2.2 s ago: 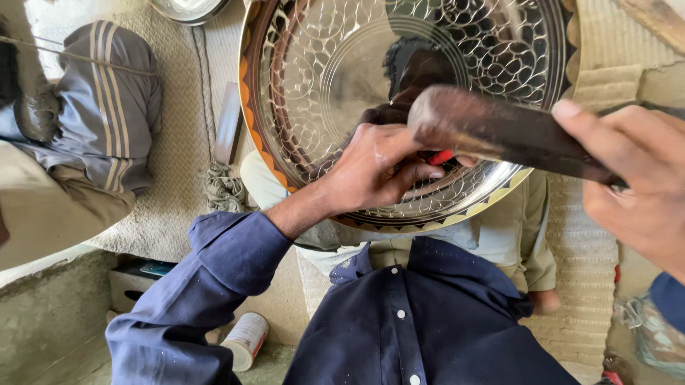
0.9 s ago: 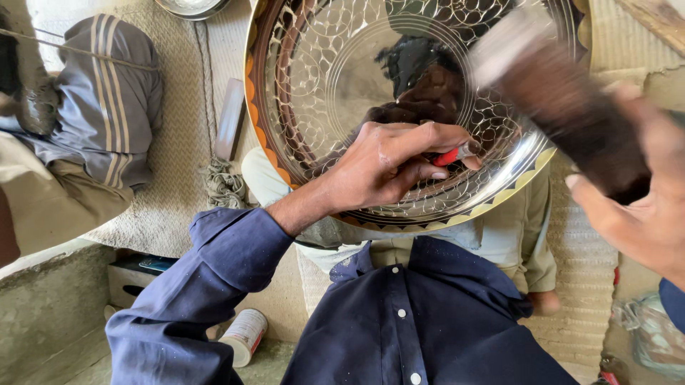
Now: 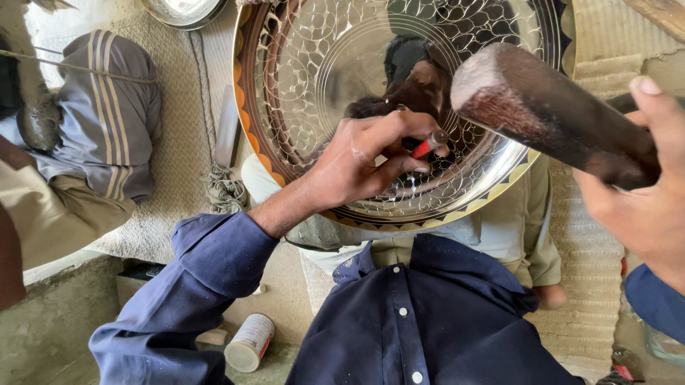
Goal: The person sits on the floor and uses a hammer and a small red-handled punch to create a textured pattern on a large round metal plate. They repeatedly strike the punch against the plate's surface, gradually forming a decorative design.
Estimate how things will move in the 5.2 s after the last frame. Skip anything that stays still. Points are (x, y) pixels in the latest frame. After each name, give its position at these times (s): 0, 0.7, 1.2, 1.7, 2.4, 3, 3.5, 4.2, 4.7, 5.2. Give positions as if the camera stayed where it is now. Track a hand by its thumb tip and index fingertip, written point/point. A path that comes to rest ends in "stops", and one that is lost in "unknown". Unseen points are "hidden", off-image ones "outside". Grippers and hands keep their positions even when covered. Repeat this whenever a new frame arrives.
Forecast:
dark wooden mallet stick: (551, 115) (528, 136) (590, 97) (631, 92) (640, 134) (621, 134) (641, 192) (644, 100) (649, 117) (519, 158)
small red-handled punch: (424, 148) (427, 153) (427, 152) (425, 156) (422, 164) (411, 157) (419, 167) (419, 164) (421, 166) (417, 172)
left hand: (416, 159)/(434, 123) (420, 169)/(448, 130) (421, 170)/(441, 125) (417, 172)/(440, 132) (417, 183)/(440, 137) (416, 174)/(425, 133) (408, 184)/(429, 146) (411, 184)/(428, 146) (409, 183)/(433, 146) (412, 186)/(436, 168)
right hand: (588, 156)/(643, 90) (593, 167)/(616, 140) (580, 167)/(587, 149) (607, 165)/(610, 140) (632, 184)/(638, 187) (601, 181)/(621, 138) (618, 171)/(633, 173) (572, 181)/(591, 161) (582, 174)/(607, 129) (582, 186)/(592, 143)

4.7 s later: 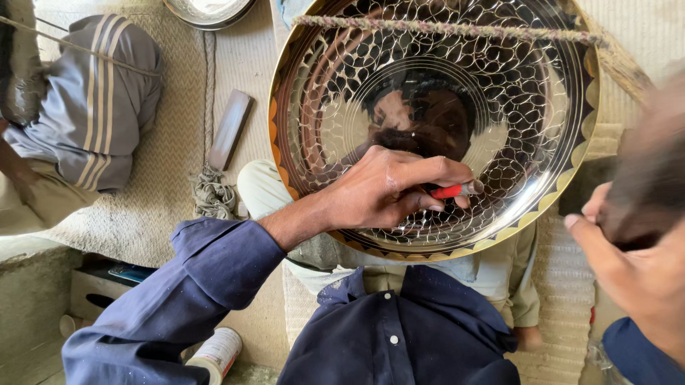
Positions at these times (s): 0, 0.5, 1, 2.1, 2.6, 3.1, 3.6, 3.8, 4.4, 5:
dark wooden mallet stick: (650, 176) (529, 196) (624, 245) (623, 136) (635, 131) (589, 174) (558, 186) (617, 165) (541, 149) (547, 133)
small red-handled punch: (449, 191) (444, 197) (461, 164) (468, 175) (466, 177) (466, 181) (457, 175) (456, 157) stops
left hand: (433, 206)/(466, 175) (435, 209)/(464, 195) (456, 186)/(478, 131) (455, 193)/(492, 153) (453, 194)/(487, 156) (450, 195)/(489, 161) (451, 186)/(478, 159) (455, 172)/(461, 131) (452, 183)/(466, 152) (451, 180)/(464, 141)
right hand: (586, 218)/(613, 181) (583, 229)/(597, 192) (542, 228)/(654, 207) (585, 204)/(615, 169) (600, 213)/(626, 157) (615, 228)/(675, 161) (609, 223)/(629, 164) (594, 211)/(673, 157) (624, 191)/(620, 157) (607, 182)/(591, 120)

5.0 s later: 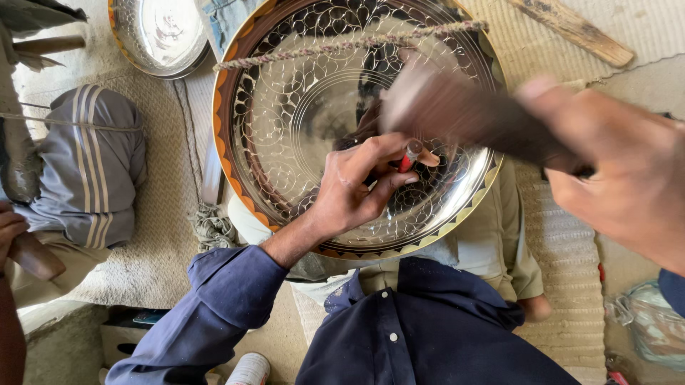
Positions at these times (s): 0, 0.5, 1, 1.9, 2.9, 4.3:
dark wooden mallet stick: (484, 118) (491, 141) (539, 117) (514, 137) (559, 94) (532, 243)
small red-handled punch: (407, 161) (409, 166) (415, 165) (410, 167) (415, 169) (250, 267)
left hand: (408, 178)/(407, 141) (409, 179)/(415, 151) (411, 183)/(414, 145) (410, 184)/(416, 142) (406, 186)/(416, 150) (263, 268)/(250, 259)
right hand: (554, 153)/(514, 100) (557, 158)/(543, 94) (570, 165)/(548, 105) (581, 172)/(565, 117) (549, 159)/(544, 100) (513, 191)/(515, 183)

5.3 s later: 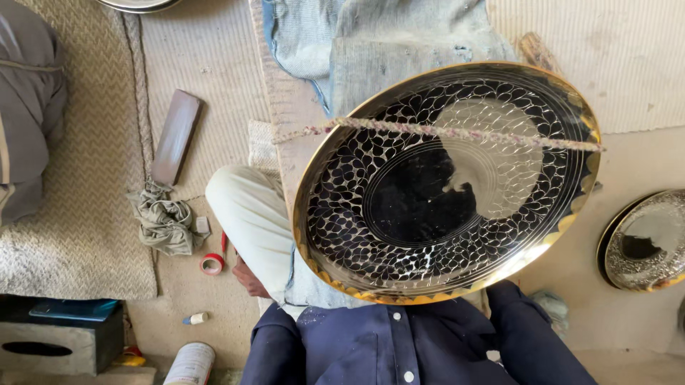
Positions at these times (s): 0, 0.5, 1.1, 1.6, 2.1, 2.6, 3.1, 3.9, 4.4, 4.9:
large round engraved metal plate: (445, 184) (445, 184) (445, 184) (445, 184) (445, 184) (478, 215) (479, 226) (482, 248) (487, 241) (563, 301)
small red-handled punch: (239, 274) (248, 269) (262, 271) (247, 280) (321, 262) (383, 189) (371, 191) (353, 194) (384, 197) (437, 272)
left hand: (284, 287)/(272, 281) (272, 281)/(260, 276) (268, 271)/(257, 267) (258, 269)/(246, 271) (343, 257)/(337, 249) (384, 202)/(375, 195) unknown
right hand: (499, 240)/(502, 236) (508, 253)/(515, 248) (508, 245)/(519, 239) (508, 241)/(521, 233) (551, 216)/(570, 202) (535, 179)/(545, 164) (538, 222)/(540, 208) (656, 263)/(669, 239) (594, 262)/(618, 238) outside

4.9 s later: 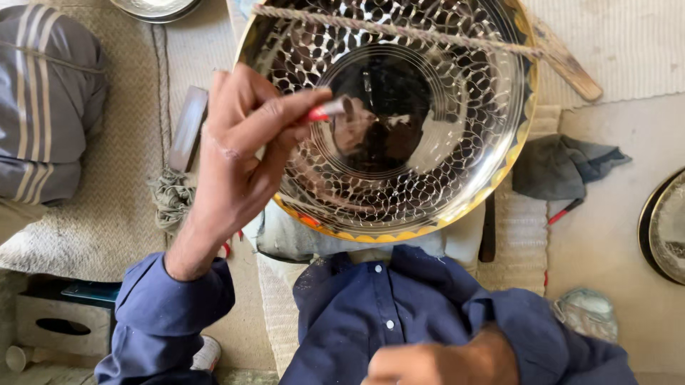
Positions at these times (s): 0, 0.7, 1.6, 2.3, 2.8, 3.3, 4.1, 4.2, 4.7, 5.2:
dark wooden mallet stick: (488, 230) (498, 228) (574, 219) (457, 199) (455, 210) (523, 186) (519, 207) (461, 213) (505, 231) (474, 216)
small red-handled punch: (323, 111) (379, 175) (393, 191) (396, 191) (395, 193) (398, 190) (399, 193) (394, 193) (401, 188) (403, 192)
left hand: (304, 120)/(320, 91) (378, 206)/(385, 157) (382, 215)/(410, 168) (381, 216)/(414, 168) (383, 215)/(414, 170) (385, 214)/(414, 169) (383, 213)/(415, 173) (384, 212)/(414, 172) (393, 214)/(419, 166) (391, 214)/(422, 172)
right hand: (409, 294)/(418, 298) (487, 242)/(509, 210) (554, 280)/(560, 231) (482, 265)/(501, 203) (482, 265)/(508, 210) (486, 257)/(505, 203) (475, 275)/(501, 220) (476, 277)/(503, 223) (483, 279)/(505, 227) (484, 274)/(516, 224)

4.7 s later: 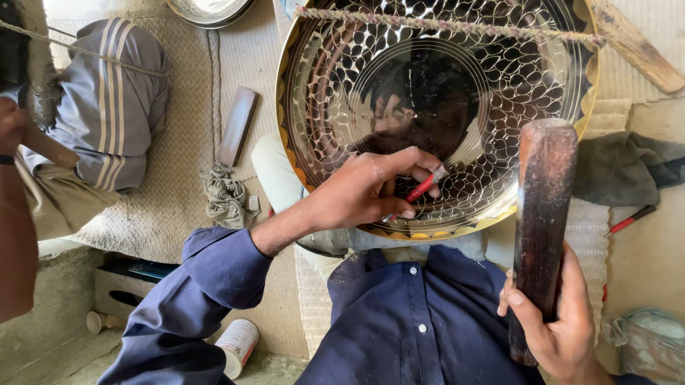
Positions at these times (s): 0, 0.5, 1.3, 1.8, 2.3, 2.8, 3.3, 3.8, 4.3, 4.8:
dark wooden mallet stick: (541, 235) (504, 219) (554, 209) (553, 207) (510, 210) (494, 217) (515, 212) (555, 234) (584, 230) (530, 233)
small red-handled punch: (422, 188) (423, 192) (425, 195) (426, 192) (426, 197) (424, 200) (422, 201) (424, 205) (425, 207) (426, 195)
left hand: (414, 215)/(441, 165) (411, 215)/(444, 172) (414, 216)/(449, 173) (414, 219)/(449, 176) (411, 217)/(448, 177) (407, 215)/(450, 177) (410, 217)/(448, 183) (410, 225)/(449, 187) (409, 226)/(454, 195) (415, 222)/(448, 183)
right hand: (512, 287)/(540, 231) (512, 282)/(550, 229) (514, 276)/(554, 216) (513, 272)/(539, 218) (517, 275)/(553, 215) (521, 273)/(550, 234) (515, 280)/(545, 225) (522, 287)/(565, 231) (515, 289)/(550, 234) (508, 299)/(546, 249)

